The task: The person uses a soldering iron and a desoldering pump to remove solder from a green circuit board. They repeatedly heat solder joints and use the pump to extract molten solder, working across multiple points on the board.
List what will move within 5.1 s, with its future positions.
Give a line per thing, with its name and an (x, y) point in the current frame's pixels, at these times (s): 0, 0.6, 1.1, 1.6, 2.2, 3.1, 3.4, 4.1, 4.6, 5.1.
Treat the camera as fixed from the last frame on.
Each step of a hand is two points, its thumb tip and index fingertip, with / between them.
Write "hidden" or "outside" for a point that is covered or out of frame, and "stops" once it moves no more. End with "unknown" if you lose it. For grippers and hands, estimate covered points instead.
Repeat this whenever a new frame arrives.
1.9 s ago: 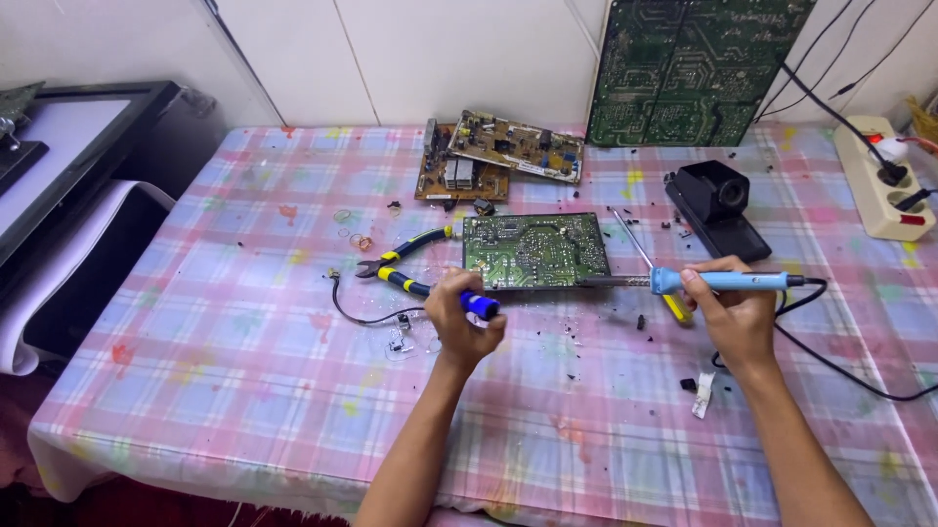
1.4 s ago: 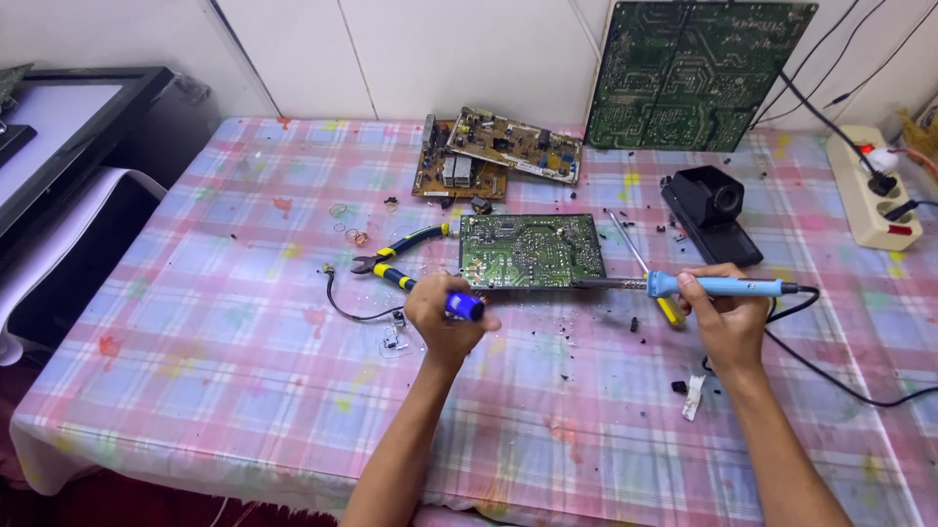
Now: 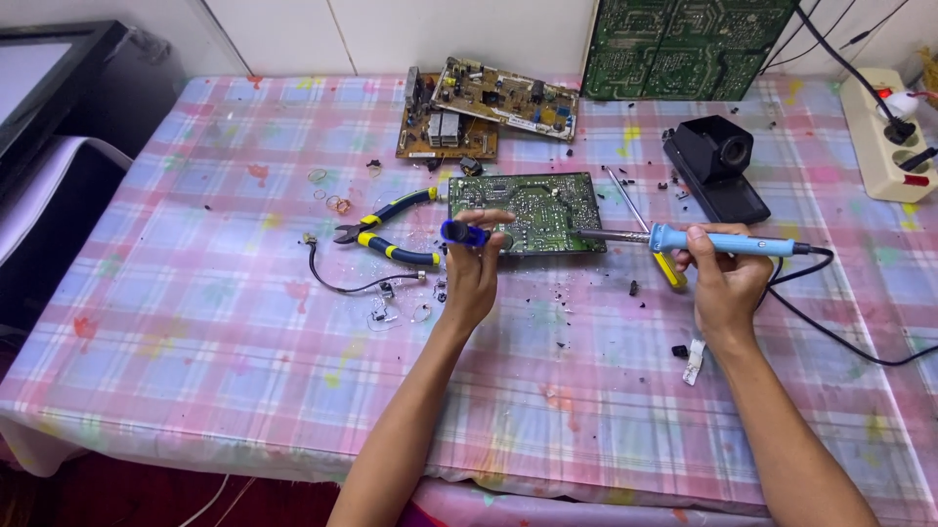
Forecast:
light blue soldering iron: (686, 240) (826, 170) (821, 184) (821, 184) (821, 184) (821, 184) (825, 184) (819, 188) (814, 189) (777, 199)
blue desoldering pump: (472, 236) (481, 241) (478, 233) (540, 190) (553, 198) (433, 222) (454, 222) (455, 222) (504, 236) (496, 229)
left hand: (499, 232)/(492, 218) (505, 235)/(503, 233) (507, 234)/(492, 218) (533, 252)/(531, 249) (544, 262)/(542, 256) (471, 220)/(463, 214) (485, 227)/(478, 222) (487, 227)/(481, 222) (527, 239)/(533, 238) (524, 235)/(526, 228)
right hand: (692, 226)/(696, 232) (835, 154)/(836, 162) (702, 226)/(713, 214) (538, 167)/(529, 161) (548, 182)/(541, 155) (786, 218)/(781, 232) (827, 188)/(860, 181) (822, 191)/(838, 184) (823, 188)/(826, 185) (791, 198)/(794, 195)

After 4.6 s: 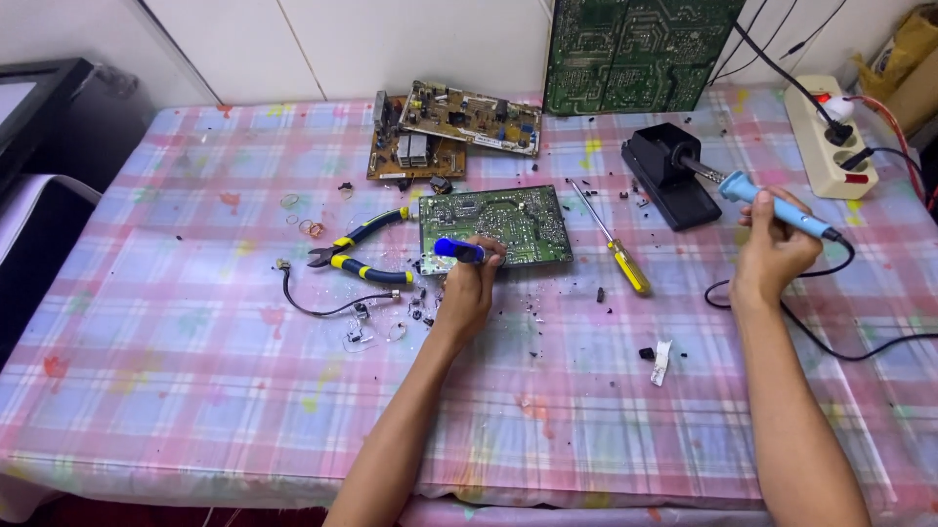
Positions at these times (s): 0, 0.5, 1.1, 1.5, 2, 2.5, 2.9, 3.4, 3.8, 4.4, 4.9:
light blue soldering iron: (753, 196) (714, 209) (639, 246) (642, 255) (645, 258) (638, 262) (639, 276) (630, 274) (626, 267) (635, 267) (634, 267)
blue desoldering pump: (472, 253) (463, 247) (461, 250) (481, 267) (500, 277) (498, 248) (488, 263) (472, 250) (478, 256) (469, 250) (470, 250)
small green circuit board: (494, 230) (494, 230) (494, 230) (494, 230) (494, 230) (499, 233) (497, 263) (485, 261) stops
left hand: (494, 255)/(499, 254) (490, 251)/(493, 244) (491, 255)/(492, 249) (503, 272)/(502, 265) (517, 281)/(513, 275) (502, 255)/(501, 239) (500, 274)/(488, 269) (497, 267)/(493, 259) (503, 272)/(495, 263) (500, 264)/(488, 250) (502, 265)/(489, 249)
right hand: (766, 194)/(769, 191) (733, 205)/(736, 203) (645, 234)/(643, 234) (656, 240)/(652, 242) (655, 243)/(653, 244) (644, 248)/(644, 252) (655, 260)/(649, 263) (651, 259)/(648, 262) (648, 251)/(647, 257) stops

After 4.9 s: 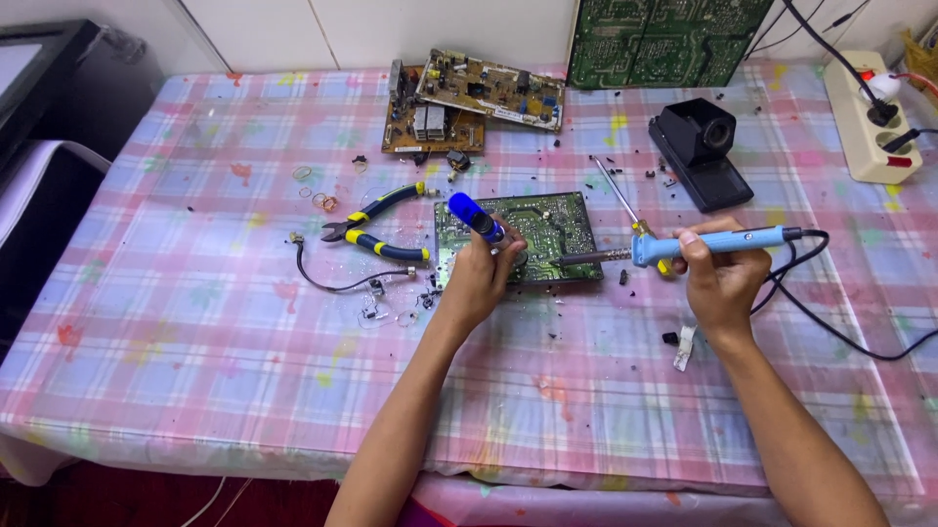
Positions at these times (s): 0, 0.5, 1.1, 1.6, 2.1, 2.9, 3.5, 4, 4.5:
light blue soldering iron: (668, 249) (635, 215) (625, 225) (661, 253) (663, 250) (662, 256) (662, 258) (611, 334) (605, 337)
blue desoldering pump: (490, 228) (475, 223) (458, 232) (476, 232) (493, 240) (487, 239) (485, 235) (485, 240) (457, 242)
left hand: (522, 245)/(509, 228) (510, 237)/(493, 223) (493, 229)/(473, 210) (503, 237)/(494, 220) (518, 248)/(512, 234) (507, 242)/(498, 228) (505, 239)/(496, 223) (514, 245)/(500, 232) (484, 238)/(474, 228)
right hand: (683, 227)/(679, 236) (634, 196)/(639, 200) (618, 216)/(623, 215) (660, 245)/(662, 241) (669, 238)/(665, 239) (670, 242)/(669, 249) (671, 244)/(665, 247) (608, 348)/(605, 339) (599, 356)/(598, 340)

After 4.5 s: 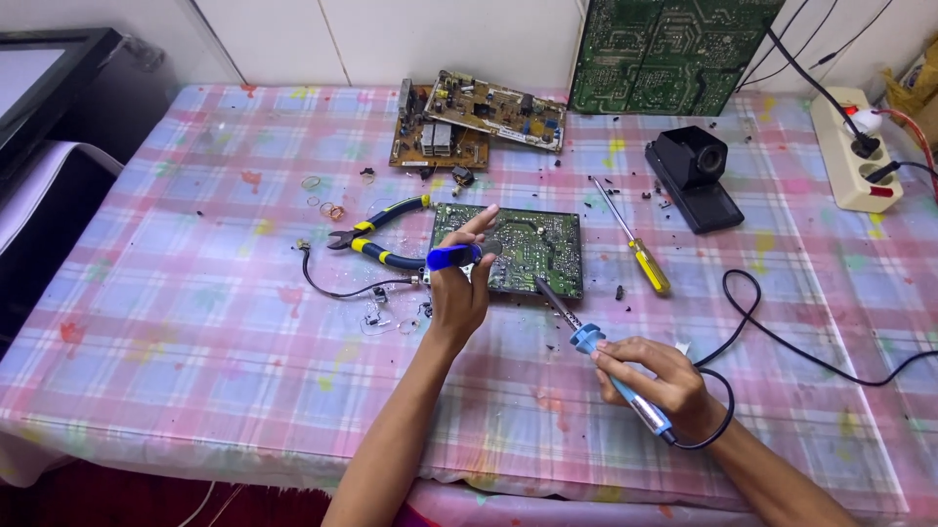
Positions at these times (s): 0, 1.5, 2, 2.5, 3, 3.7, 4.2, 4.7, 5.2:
light blue soldering iron: (602, 351) (658, 301) (647, 306) (656, 296) (659, 285) (658, 278) stops
blue desoldering pump: (463, 255) (495, 249) stops
left hand: (490, 252)/(480, 242) (509, 256)/(499, 236) (515, 258)/(504, 239) (515, 257)/(504, 238) (519, 259)/(510, 240) (515, 256)/(504, 238) (511, 257)/(499, 235) stops
right hand: (596, 370)/(596, 354) (672, 291)/(661, 292) (659, 296)/(647, 298) (668, 284)/(661, 289) (669, 272)/(663, 278) (671, 262)/(662, 273) stops

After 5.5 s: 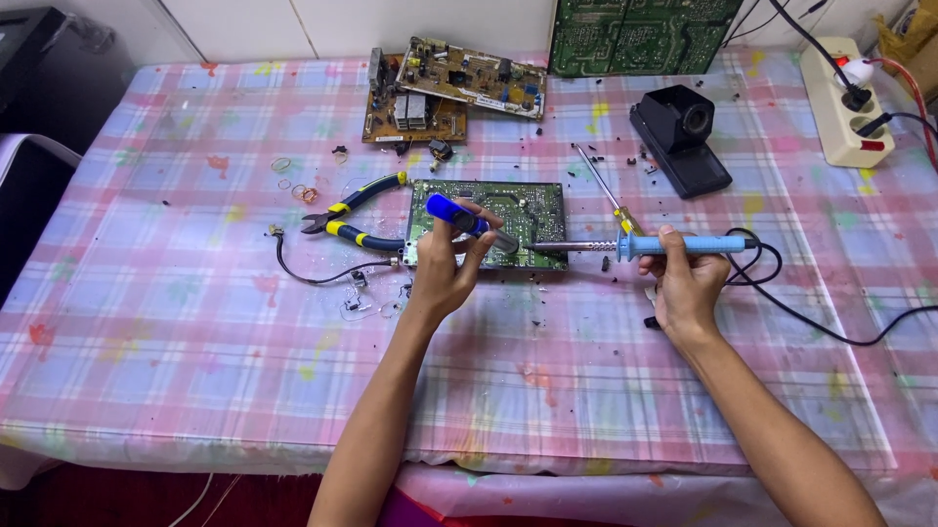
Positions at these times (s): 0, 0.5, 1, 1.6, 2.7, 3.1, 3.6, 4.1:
light blue soldering iron: (648, 246) (650, 246) (643, 247) (642, 250) (631, 269) (635, 263) stops
blue desoldering pump: (473, 224) (501, 227) (463, 223) (462, 221) (459, 222) (438, 218) (436, 256) (408, 246)
left hand: (491, 231)/(479, 212) (523, 239)/(514, 223) (478, 225)/(468, 208) (478, 224)/(466, 209) (481, 228)/(465, 208) (461, 218)/(445, 204) (487, 279)/(455, 250) (417, 243)/(396, 262)
right hand: (662, 229)/(657, 243) (660, 228)/(658, 245) (655, 229)/(650, 240) (658, 232)/(652, 239) (643, 256)/(634, 262) (648, 244)/(639, 254) (652, 237)/(647, 250) (653, 241)/(648, 251)

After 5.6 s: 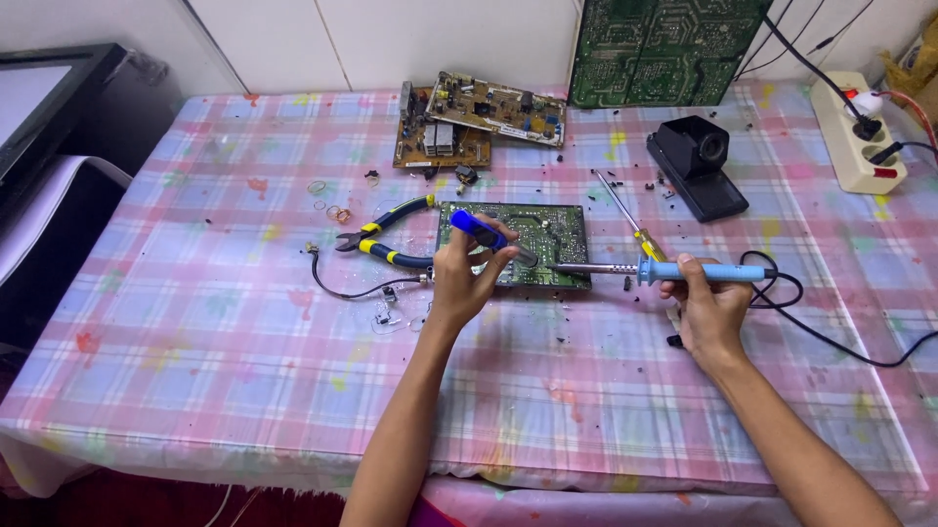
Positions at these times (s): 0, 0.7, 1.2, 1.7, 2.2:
blue desoldering pump: (492, 239) (502, 239) (478, 234) (493, 233) (499, 212)
left hand: (512, 244)/(494, 227) (522, 244)/(506, 226) (495, 233)/(478, 217) (509, 236)/(500, 216) (501, 216)/(512, 198)

